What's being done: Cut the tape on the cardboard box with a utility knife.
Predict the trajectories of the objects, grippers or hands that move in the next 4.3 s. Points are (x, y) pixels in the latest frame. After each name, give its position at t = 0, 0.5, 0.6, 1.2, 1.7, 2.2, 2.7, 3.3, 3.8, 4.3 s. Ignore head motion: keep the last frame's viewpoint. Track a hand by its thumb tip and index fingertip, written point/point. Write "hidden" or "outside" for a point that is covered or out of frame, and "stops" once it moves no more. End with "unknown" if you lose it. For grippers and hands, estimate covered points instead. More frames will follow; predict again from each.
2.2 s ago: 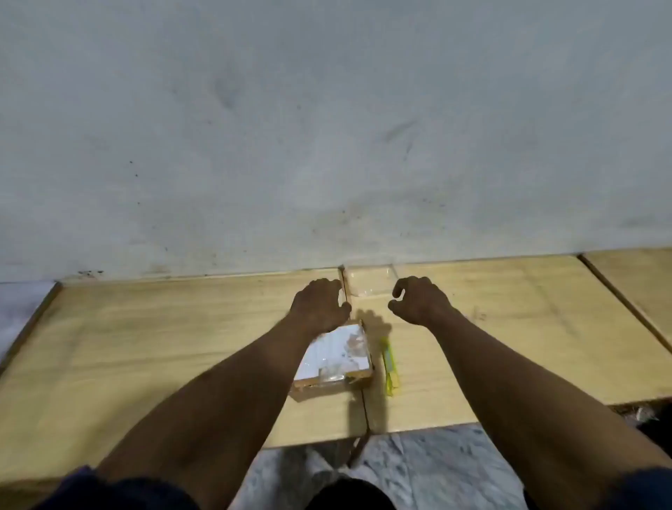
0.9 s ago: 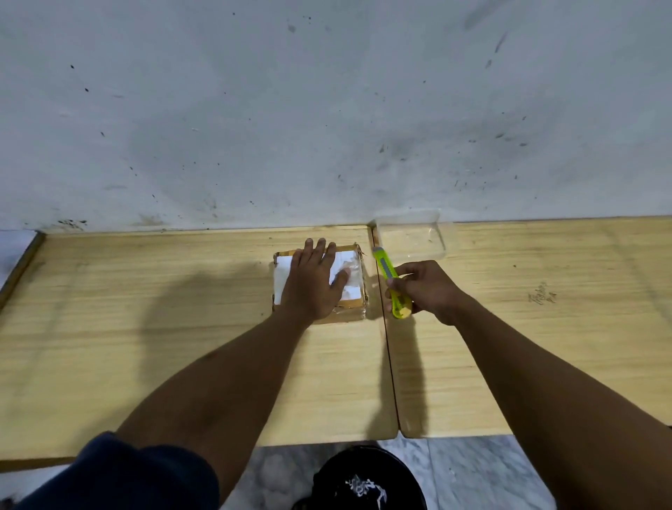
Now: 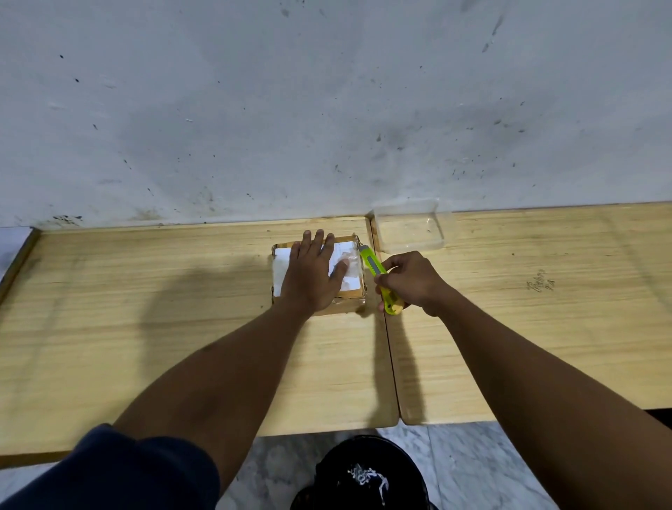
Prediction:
cardboard box with white label: (318, 273) (318, 275) (318, 274) (318, 275) (316, 274) (323, 270) (340, 275) stops
yellow-green utility knife: (379, 278) (375, 273) (372, 260) (369, 269) (377, 288) (414, 291) (420, 275) (399, 278) (391, 280) (384, 281)
left hand: (343, 262)/(330, 238) (343, 261)/(329, 237) (343, 261)/(329, 237) (341, 258)/(329, 234) (342, 258)/(330, 233) (334, 274)/(331, 251) (366, 270)/(360, 245) (352, 268)/(345, 243) (353, 270)/(345, 246) (352, 263)/(344, 239)
right hand: (378, 281)/(378, 278) (376, 279)/(379, 283) (380, 273)/(380, 274) (370, 281)/(382, 283) (391, 300)/(392, 302) (421, 298)/(409, 282) (423, 277)/(415, 270) (400, 277)/(395, 266) (394, 280)/(386, 266) (395, 287)/(382, 269)

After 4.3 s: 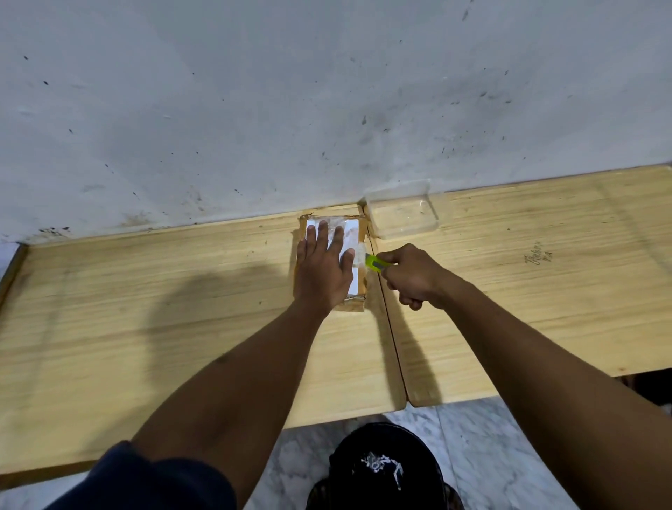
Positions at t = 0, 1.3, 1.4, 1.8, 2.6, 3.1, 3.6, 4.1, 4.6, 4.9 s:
yellow-green utility knife: (380, 265) (411, 278) (410, 277) (420, 273) (396, 261) (398, 264) (396, 282) (393, 314) (435, 277) (434, 297)
left hand: (347, 251)/(337, 227) (351, 261)/(336, 238) (346, 264)/(336, 241) (345, 266)/(343, 238) (346, 258)/(331, 235) (346, 256)/(330, 234) (347, 256)/(330, 234) (348, 254)/(330, 228) (381, 260)/(337, 227) (384, 285)/(359, 234)
right hand: (392, 271)/(377, 253) (418, 286)/(406, 267) (416, 284)/(405, 265) (425, 280)/(417, 251) (401, 271)/(392, 242) (404, 273)/(386, 248) (403, 293)/(383, 265) (403, 322)/(382, 295) (436, 291)/(425, 260) (434, 291)/(436, 291)

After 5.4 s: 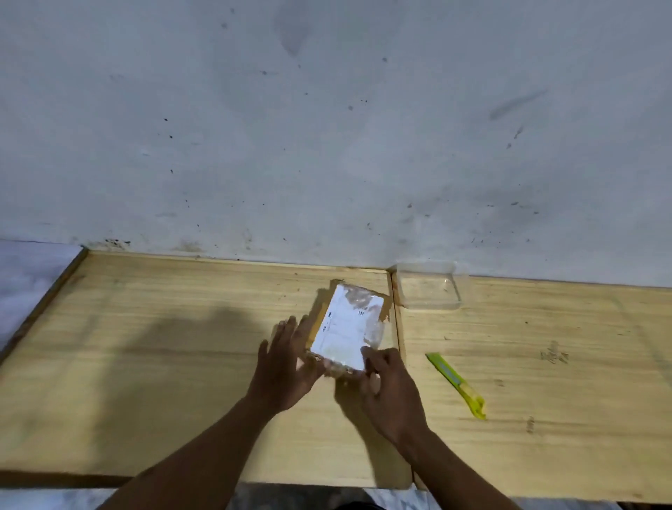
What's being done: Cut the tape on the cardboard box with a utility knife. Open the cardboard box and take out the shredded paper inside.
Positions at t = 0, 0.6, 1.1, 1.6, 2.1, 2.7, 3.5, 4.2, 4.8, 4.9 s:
cardboard box with white label: (348, 330) (328, 324) (335, 329) (337, 312) (334, 289) stops
bunch of white shredded paper: hidden hidden (335, 328) (335, 328) (335, 328) (323, 305) (324, 296) (354, 391) (358, 396) (359, 396)
left hand: (329, 362)/(305, 317) (284, 297)/(301, 303) (278, 301)/(299, 298) (304, 296)/(301, 277) (305, 274)/(303, 258) (300, 274)/(302, 259) (297, 271)/(297, 259) (314, 396)/(303, 362) (319, 398)/(308, 361) (320, 398)/(308, 360)
right hand: (363, 375)/(361, 349) (354, 355)/(355, 298) (372, 302)/(369, 289) (364, 290)/(370, 268) (347, 286)/(366, 252) (329, 320)/(329, 300) (331, 314)/(322, 282) (368, 413)/(357, 361) (342, 425)/(349, 359) (347, 428)/(350, 356)

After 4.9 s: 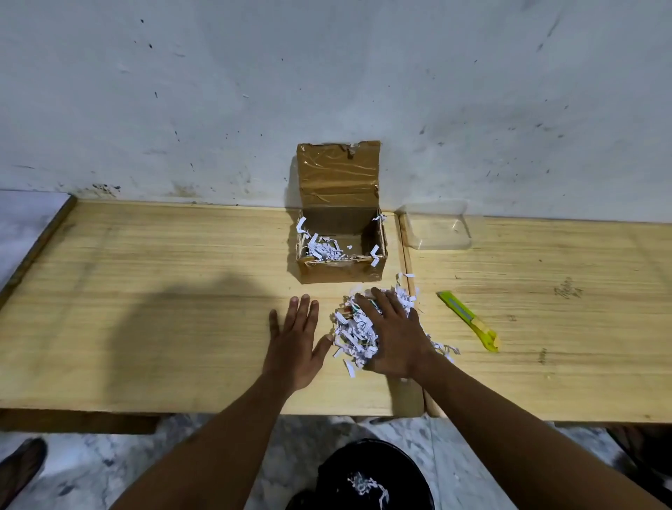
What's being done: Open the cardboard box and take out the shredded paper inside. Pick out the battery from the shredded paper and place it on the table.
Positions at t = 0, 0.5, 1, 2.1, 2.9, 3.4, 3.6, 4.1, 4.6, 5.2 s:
bunch of white shredded paper: (370, 330) (394, 338) (368, 340) (364, 340) (350, 341) stops
green battery in cardboard sleeve: hidden hidden (387, 340) (387, 340) (379, 327) (360, 309) (361, 313) (475, 274) (534, 313) (545, 330)
green battery in cardboard sleeve: hidden (377, 305) (377, 305) (377, 305) (377, 305) (365, 298) (367, 301) (488, 274) (549, 303) (568, 325)
left hand: (330, 335)/(315, 301) (378, 336)/(372, 303) (316, 327)/(320, 312) (321, 336)/(325, 332) (330, 309)/(324, 286) stops
right hand: (358, 362)/(359, 294) (424, 321)/(417, 308) (416, 320)/(410, 308) (427, 331)/(422, 338) (379, 345)/(379, 311) (359, 321)/(359, 293) (360, 318)/(365, 298) (478, 290)/(482, 263) (523, 307)/(570, 290) (472, 324)/(468, 297)

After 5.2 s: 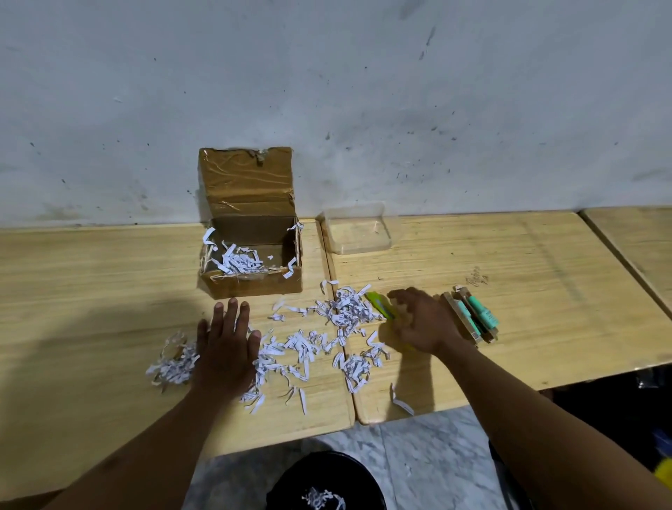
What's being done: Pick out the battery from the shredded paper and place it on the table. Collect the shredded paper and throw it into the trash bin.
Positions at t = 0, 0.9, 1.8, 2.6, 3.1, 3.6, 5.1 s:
yellow-green utility knife: (386, 310) (417, 307) stops
bunch of white shredded paper: (308, 343) (294, 348) (304, 350) (301, 339) (304, 337) (305, 351) (325, 500)
left hand: (253, 333)/(244, 309) (206, 297)/(211, 295) (271, 415)/(241, 329) (291, 386)/(266, 307) (302, 368)/(291, 305) (288, 353)/(280, 344) outside
right hand: (393, 325)/(390, 297) (358, 282)/(356, 271) (346, 396)/(356, 323) (310, 373)/(334, 292) (311, 353)/(306, 316) (313, 359)/(311, 343) outside/(360, 500)

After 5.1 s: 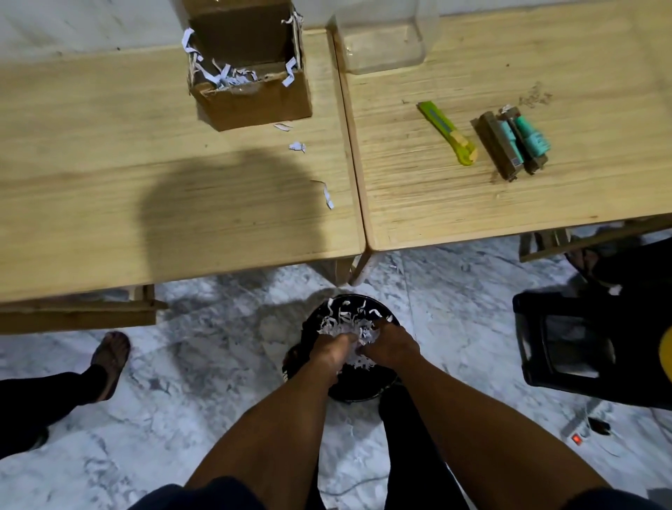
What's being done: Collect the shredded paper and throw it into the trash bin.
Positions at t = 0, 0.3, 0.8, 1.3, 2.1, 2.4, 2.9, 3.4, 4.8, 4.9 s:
few small white paper scraps: (299, 149) (299, 149) (299, 149) (299, 149) (306, 161) (296, 142) (289, 152) (310, 238) hidden hidden
left hand: (361, 333)/(346, 342) (354, 331)/(345, 346) (348, 332)/(343, 347) (339, 323)/(329, 324) (271, 179)/(248, 148) (272, 179)/(248, 150) (272, 179)/(249, 148) (293, 211)/(272, 178) (199, 152)/(211, 162) (171, 109)/(187, 129)
right hand: (355, 349)/(375, 322) (352, 337)/(375, 335) (358, 346)/(370, 339) (372, 297)/(368, 297) (322, 158)/(322, 162) (302, 147)/(299, 143) (286, 145)/(286, 148) (316, 233)/(308, 230) (349, 116)/(336, 105) (326, 58)/(319, 46)

